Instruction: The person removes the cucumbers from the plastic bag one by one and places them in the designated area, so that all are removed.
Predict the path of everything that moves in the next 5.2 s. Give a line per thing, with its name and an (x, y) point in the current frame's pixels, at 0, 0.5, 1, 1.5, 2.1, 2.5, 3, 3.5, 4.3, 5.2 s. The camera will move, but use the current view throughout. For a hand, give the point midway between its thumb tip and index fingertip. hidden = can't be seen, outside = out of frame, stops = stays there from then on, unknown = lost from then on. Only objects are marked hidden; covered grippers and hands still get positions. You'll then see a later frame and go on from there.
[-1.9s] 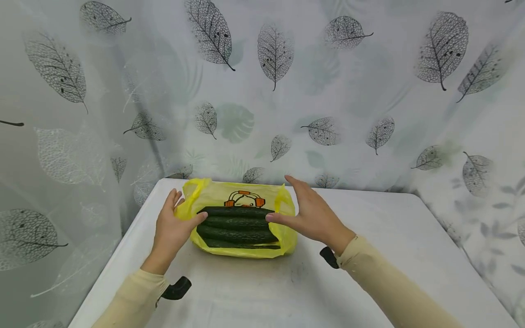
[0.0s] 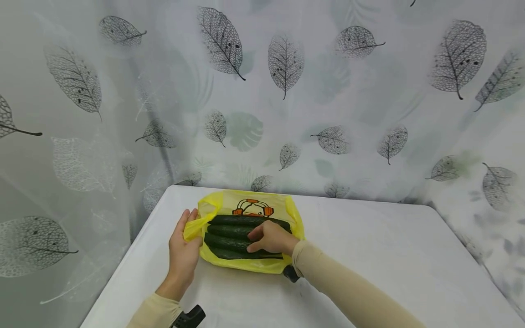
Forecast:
long curved cucumber: (244, 244) (246, 246) (245, 245) (245, 245) (246, 244) (244, 238) (243, 236) (241, 226) (277, 180) (328, 164)
right hand: (248, 245) (250, 248) (254, 248) (254, 249) (257, 246) (257, 241) (258, 239) (258, 233) (276, 198) (329, 184)

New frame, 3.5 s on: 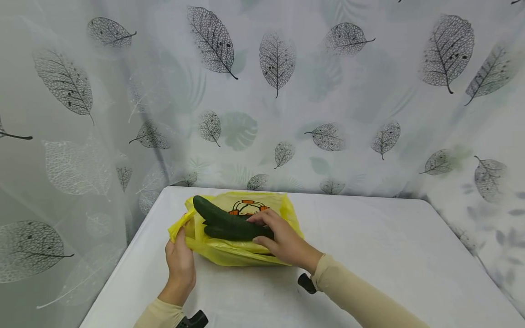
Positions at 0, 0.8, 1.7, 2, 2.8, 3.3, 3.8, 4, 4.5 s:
long curved cucumber: (235, 224) (269, 178) (320, 161) (331, 180) (359, 221) (364, 227) stops
right hand: (253, 231) (269, 196) (322, 181) (337, 194) (366, 223) (370, 229) stops

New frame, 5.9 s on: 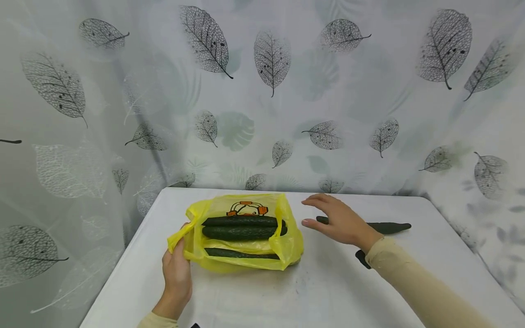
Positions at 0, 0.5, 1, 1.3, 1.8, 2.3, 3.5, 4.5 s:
straight tapered cucumber: (242, 254) (242, 254) (242, 254) (242, 254) (242, 254) (243, 256) (243, 258) (240, 242)
right hand: (305, 214) (261, 197) (241, 214) (241, 232) (244, 247) (247, 256) (246, 260) (248, 246)

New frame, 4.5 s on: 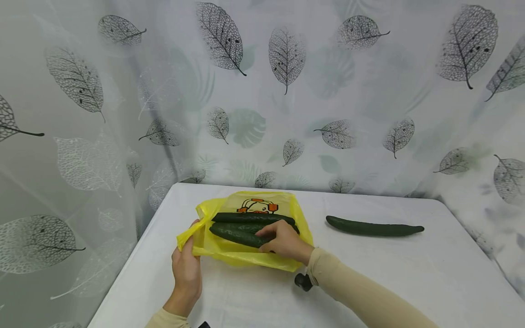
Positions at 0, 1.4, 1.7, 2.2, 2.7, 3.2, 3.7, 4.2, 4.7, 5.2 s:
straight tapered cucumber: (251, 239) (250, 218) (250, 205) (268, 173) (287, 177) (321, 208) (349, 225) (366, 232) (375, 239) (381, 244)
right hand: (259, 244) (260, 225) (262, 215) (272, 185) (296, 187) (325, 211) (352, 227) (366, 234) (375, 241) (379, 245)

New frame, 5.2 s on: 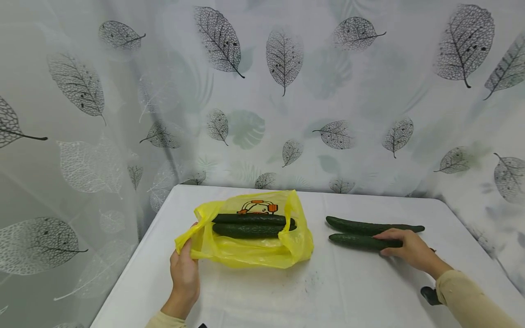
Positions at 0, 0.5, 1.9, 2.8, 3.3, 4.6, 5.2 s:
right hand: (378, 245) (378, 244) (371, 228) (296, 218) (252, 221) (252, 228) (252, 233)

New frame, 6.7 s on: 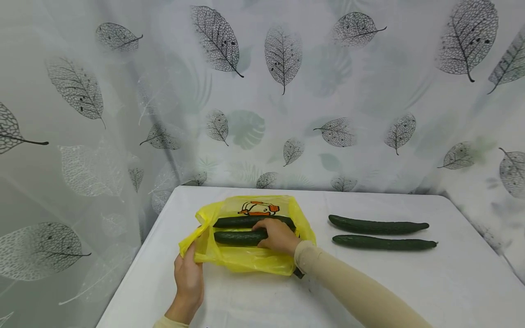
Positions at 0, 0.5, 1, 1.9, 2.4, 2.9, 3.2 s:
thick dark green cucumber: (253, 239) (253, 237) (251, 240) (247, 219) (252, 202) (263, 201) (276, 209)
right hand: (256, 238) (259, 238) (258, 241) (251, 225) (255, 212) (270, 207) (282, 213)

